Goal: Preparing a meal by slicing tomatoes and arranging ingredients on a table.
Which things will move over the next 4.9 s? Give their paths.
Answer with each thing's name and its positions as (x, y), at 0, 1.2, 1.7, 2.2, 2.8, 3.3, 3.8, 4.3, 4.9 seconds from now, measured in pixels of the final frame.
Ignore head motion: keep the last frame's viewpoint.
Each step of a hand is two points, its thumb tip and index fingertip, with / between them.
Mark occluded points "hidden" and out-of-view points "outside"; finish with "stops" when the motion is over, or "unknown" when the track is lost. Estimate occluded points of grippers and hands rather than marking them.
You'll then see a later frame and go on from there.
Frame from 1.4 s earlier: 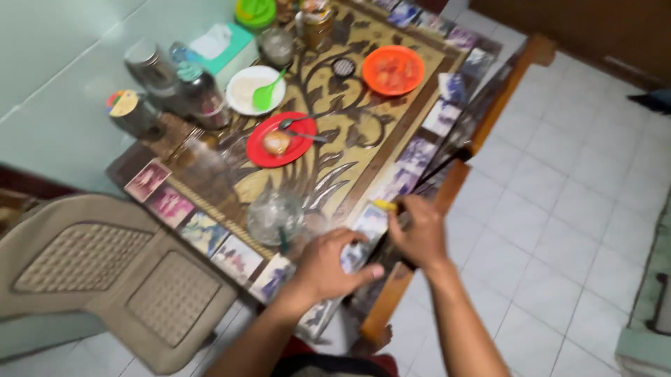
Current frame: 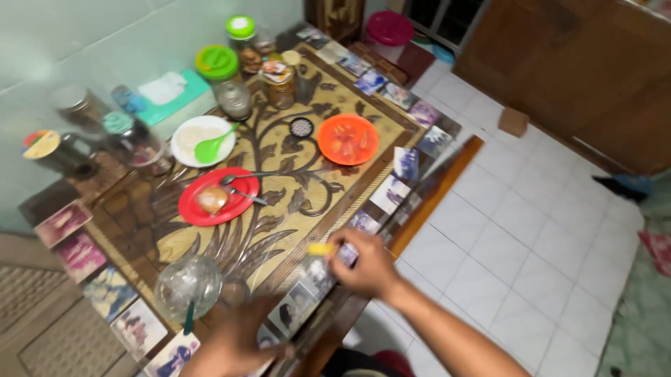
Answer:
small yellow food slice: (321, 249) (317, 161) stops
left hand: (290, 351)/(280, 293) (314, 201)/(265, 188) (312, 200)/(267, 191) (309, 196)/(267, 191) (310, 195)/(270, 191) (309, 200)/(267, 187) (304, 194)/(268, 186) (305, 195)/(270, 188) (305, 197)/(272, 189)
right hand: (329, 256)/(331, 246) (326, 162)/(320, 153) (327, 168)/(322, 158) (332, 170)/(323, 159) (330, 168)/(324, 158) stops

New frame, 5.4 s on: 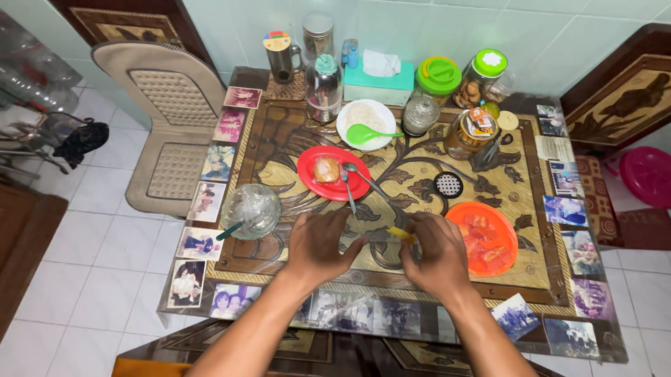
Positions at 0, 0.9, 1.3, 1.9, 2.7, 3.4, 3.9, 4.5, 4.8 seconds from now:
left hand: (364, 242)/(349, 210) (364, 241)/(349, 211) (364, 243)/(349, 212) (363, 241)/(347, 212) (358, 242)/(344, 212) (349, 245)/(341, 211) (355, 245)/(340, 209) stops

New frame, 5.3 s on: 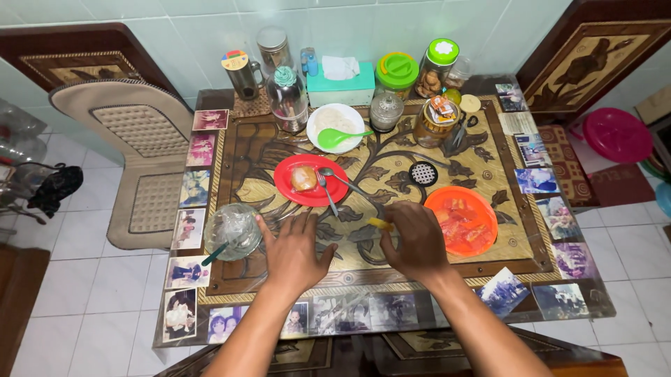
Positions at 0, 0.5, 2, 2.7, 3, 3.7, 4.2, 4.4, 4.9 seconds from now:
left hand: (332, 249)/(311, 214) (334, 249)/(311, 214) (344, 250)/(326, 210) (346, 250)/(325, 208) (347, 248)/(326, 207) (346, 248)/(325, 209) stops

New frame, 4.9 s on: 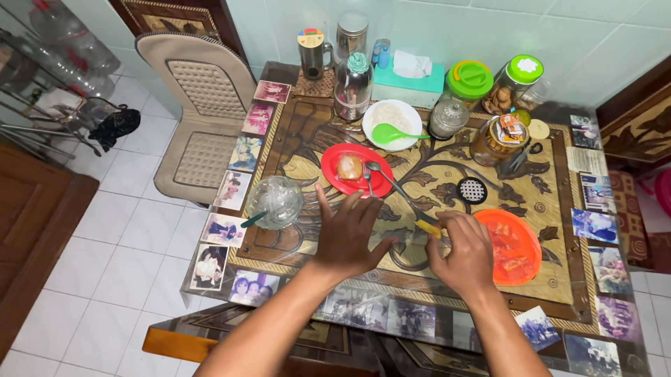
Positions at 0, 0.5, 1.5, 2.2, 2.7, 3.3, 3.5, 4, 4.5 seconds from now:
left hand: (394, 241)/(377, 200) (395, 241)/(377, 204) (396, 244)/(378, 208) (401, 249)/(381, 211) stops

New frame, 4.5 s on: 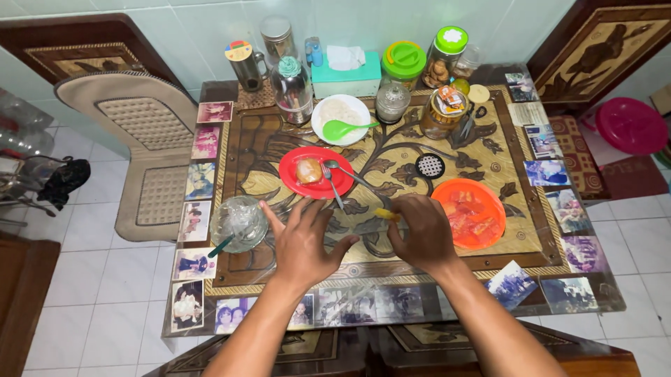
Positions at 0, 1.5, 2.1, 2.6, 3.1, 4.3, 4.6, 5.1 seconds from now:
left hand: (356, 240)/(331, 215) (355, 242)/(323, 202) (355, 242)/(323, 202) (355, 243)/(322, 203) (355, 241)/(323, 204) (355, 248)/(325, 207) (356, 248)/(325, 206) (356, 250)/(328, 212)

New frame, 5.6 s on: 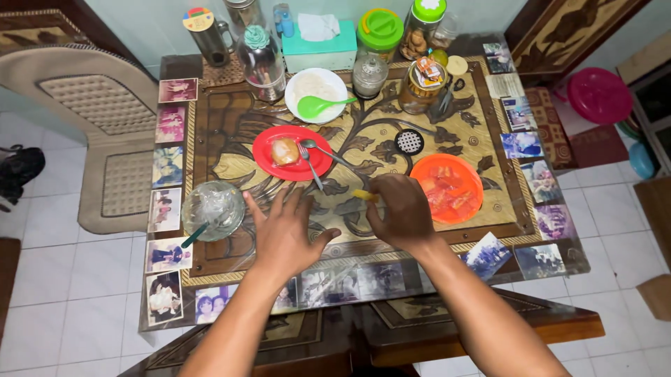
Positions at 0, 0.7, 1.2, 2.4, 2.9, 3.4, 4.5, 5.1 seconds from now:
small yellow food slice: (363, 195) (378, 188) hidden hidden hidden hidden hidden hidden
right hand: (371, 202)/(372, 188) (383, 192)/(386, 182) outside (362, 217)/(360, 184) (356, 217)/(353, 187) (359, 217)/(357, 192) stops

